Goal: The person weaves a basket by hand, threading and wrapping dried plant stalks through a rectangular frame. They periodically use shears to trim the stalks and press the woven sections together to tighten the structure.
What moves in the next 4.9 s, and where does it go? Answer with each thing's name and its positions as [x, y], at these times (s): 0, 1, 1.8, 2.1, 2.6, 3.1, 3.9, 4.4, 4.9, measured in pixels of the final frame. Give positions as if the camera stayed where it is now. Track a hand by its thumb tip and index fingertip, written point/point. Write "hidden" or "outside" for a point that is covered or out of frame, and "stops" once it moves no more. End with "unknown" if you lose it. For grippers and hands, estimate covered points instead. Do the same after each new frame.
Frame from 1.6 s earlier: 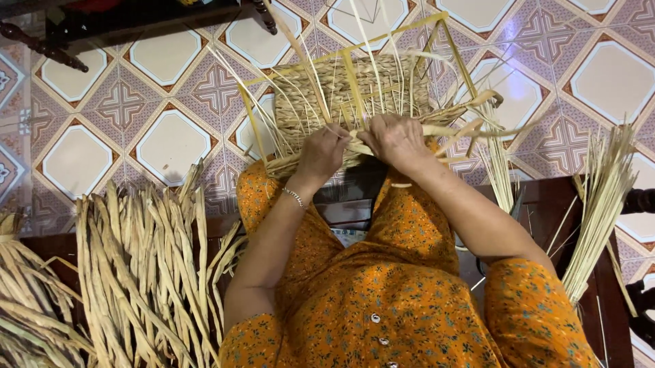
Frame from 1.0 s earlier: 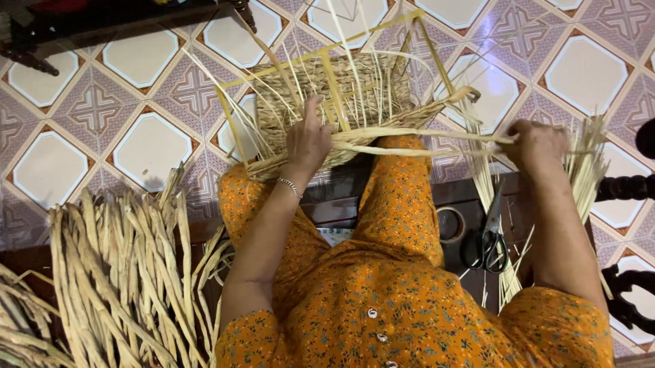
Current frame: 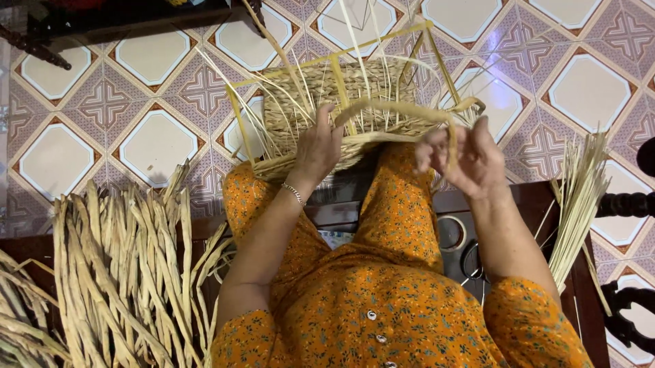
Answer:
long dried plant stalk: [399, 107] [334, 82] [354, 97] [364, 117] [378, 150] [466, 154] [486, 175] [513, 154] [502, 151]
shorter dried plant stalk: [394, 138] [441, 159] [441, 158] [450, 176] [452, 178] [403, 162] [401, 157] [403, 172] [407, 170]
left hand: [336, 126]/[335, 116] [344, 127]/[337, 139] [348, 147]/[340, 137] [349, 144]/[341, 142] [340, 141]/[341, 143] [344, 147]/[339, 138] [359, 155]/[366, 134] [375, 151]/[360, 144] [361, 146]/[367, 138]
right hand: [488, 125]/[429, 155] [361, 128]/[359, 118] [373, 110]/[367, 90] [380, 132]/[373, 124] [392, 177]/[380, 168] [513, 154]/[508, 149] [412, 147]/[418, 146] [410, 133]/[426, 128] [413, 137]/[427, 132]

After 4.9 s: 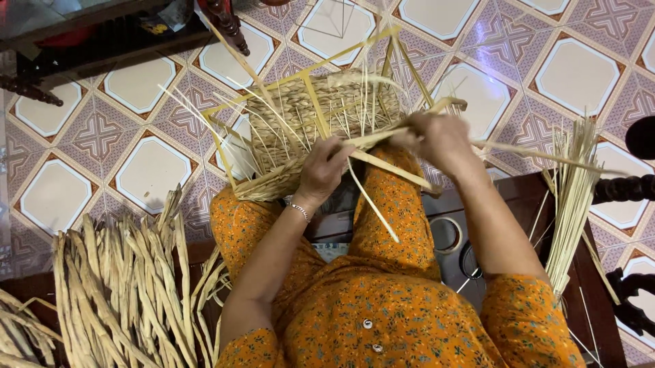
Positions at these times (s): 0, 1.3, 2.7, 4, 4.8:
long dried plant stalk: [486, 145] [462, 151] [437, 125] [459, 156] [487, 130]
shorter dried plant stalk: [394, 171] [394, 179] [392, 158] [385, 151] [395, 150]
left hand: [347, 150]/[351, 143] [349, 134]/[345, 113] [375, 164]/[364, 150] [365, 131]/[361, 129] [378, 158]/[375, 149]
right hand: [398, 138]/[412, 132] [394, 136]/[398, 120] [393, 129]/[404, 126] [385, 160]/[390, 142] [392, 135]/[400, 128]

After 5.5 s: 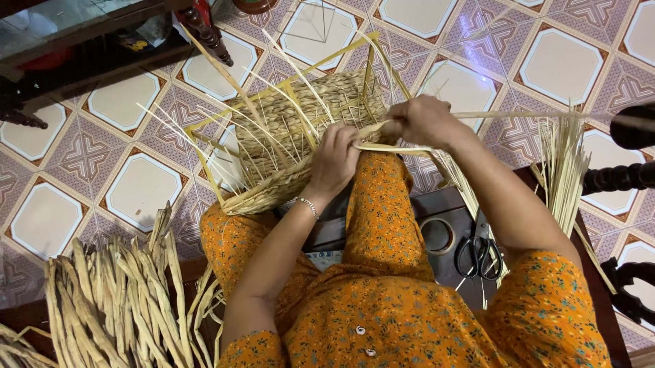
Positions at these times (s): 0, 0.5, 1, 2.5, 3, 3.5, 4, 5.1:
long dried plant stalk: [486, 114] [466, 143] [404, 145] [440, 121] [459, 162] [446, 153] [427, 175] [497, 159]
shorter dried plant stalk: [401, 150] [376, 149] [375, 142] [389, 145] [389, 142] [383, 147] [384, 182] [396, 161]
left hand: [358, 140]/[354, 132] [355, 132]/[348, 136] [361, 122]/[338, 91] [369, 134]/[365, 132] [365, 117]/[357, 119] [347, 118]/[344, 122] [351, 145]/[350, 149] [367, 170]/[375, 148]
right hand: [381, 131]/[392, 133] [371, 135]/[382, 127] [383, 154]/[386, 135] [380, 129]/[401, 124] [399, 134]/[409, 136] [398, 128]/[409, 125] [397, 162]/[404, 166] [402, 156]/[411, 153]

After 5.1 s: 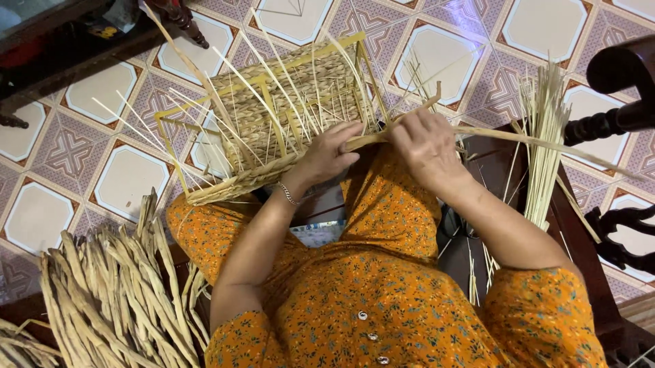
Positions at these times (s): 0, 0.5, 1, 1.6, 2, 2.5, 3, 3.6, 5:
long dried plant stalk: [486, 133] [499, 120] [475, 130] [398, 153] [427, 147] [445, 150] [467, 144] [471, 162] [361, 54]
shorter dried plant stalk: [384, 141] [401, 164] [384, 150] [373, 138] [387, 143] [408, 151] [382, 143] [388, 141] [388, 150]
left hand: [355, 152]/[362, 129] [374, 151]/[360, 149] [362, 146]/[355, 144] [358, 121]/[349, 112] [359, 131]/[373, 122] [381, 140]/[371, 138] [366, 133]/[364, 139] [372, 119]/[373, 111] [368, 115]/[360, 94]
right hand: [389, 136]/[398, 132] [389, 139]/[405, 134] [372, 126]/[393, 121] [379, 157]/[394, 141] [398, 141]/[406, 126] [401, 131]/[407, 136] [384, 125]/[403, 128] [396, 151]/[404, 137] [404, 156]/[405, 157]

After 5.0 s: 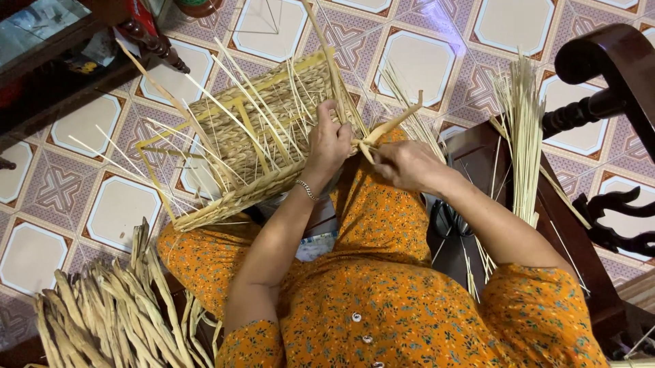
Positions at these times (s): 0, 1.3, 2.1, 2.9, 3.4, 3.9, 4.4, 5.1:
long dried plant stalk: [333, 66] [319, 76] [372, 102] [452, 123] [412, 98] [418, 112] [410, 99] [410, 106]
shorter dried plant stalk: [370, 155] [398, 184] [400, 187] [400, 180] [375, 149] [378, 148] [382, 143] [379, 148]
long thick pale dried stalk: hidden hidden hidden hidden hidden hidden [165, 288] [230, 217]
left hand: [346, 124]/[336, 105] [356, 146]/[362, 146] [353, 147]/[362, 126] [312, 162]/[313, 156] [331, 144]/[334, 137] [265, 179]/[267, 173] [172, 298]/[158, 307] [226, 228]/[230, 231]
right hand: [384, 161]/[386, 161] [368, 95]/[359, 101] [398, 105]/[391, 110] [450, 104]/[431, 112] [356, 150]/[371, 134] [370, 134]/[369, 126] [375, 124]/[374, 121] [374, 132]/[373, 122]

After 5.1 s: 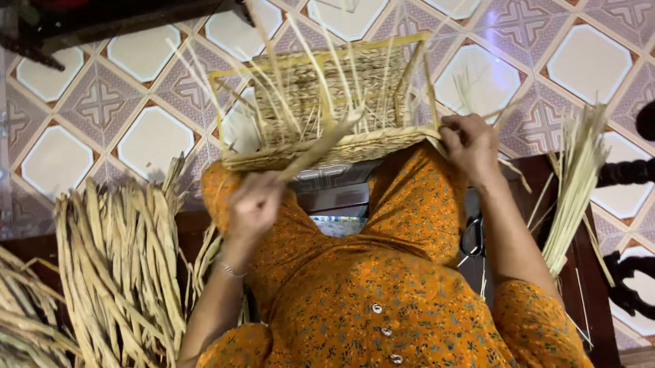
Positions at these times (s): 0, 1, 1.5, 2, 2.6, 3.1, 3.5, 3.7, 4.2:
long dried plant stalk: [489, 116] [498, 117] [496, 116] [482, 123] [489, 122] [469, 115] [470, 123] [476, 122] [501, 121]
shorter dried plant stalk: [440, 149] [437, 153] [439, 148] [428, 153] [428, 154] [426, 159] [426, 162] [432, 162] [426, 151]
long thick pale dried stalk: [287, 174] [419, 165] [423, 176] [576, 210] [573, 163] [575, 162] [578, 154] [581, 157] [573, 170]
left hand: [280, 184]/[283, 188] [420, 164]/[423, 155] [415, 133]/[417, 132] [411, 127]/[414, 134] [411, 132]/[411, 115] [411, 135]/[411, 137] [412, 137]/[411, 140] [414, 139]/[416, 125] [413, 129]/[422, 123]
right hand: [443, 131]/[444, 121] [453, 148]/[447, 132] [569, 126]/[555, 118] outside [441, 130]/[443, 133] [426, 133]/[426, 134] [427, 141]/[431, 135] [434, 146]/[441, 140] [436, 159]/[447, 146]

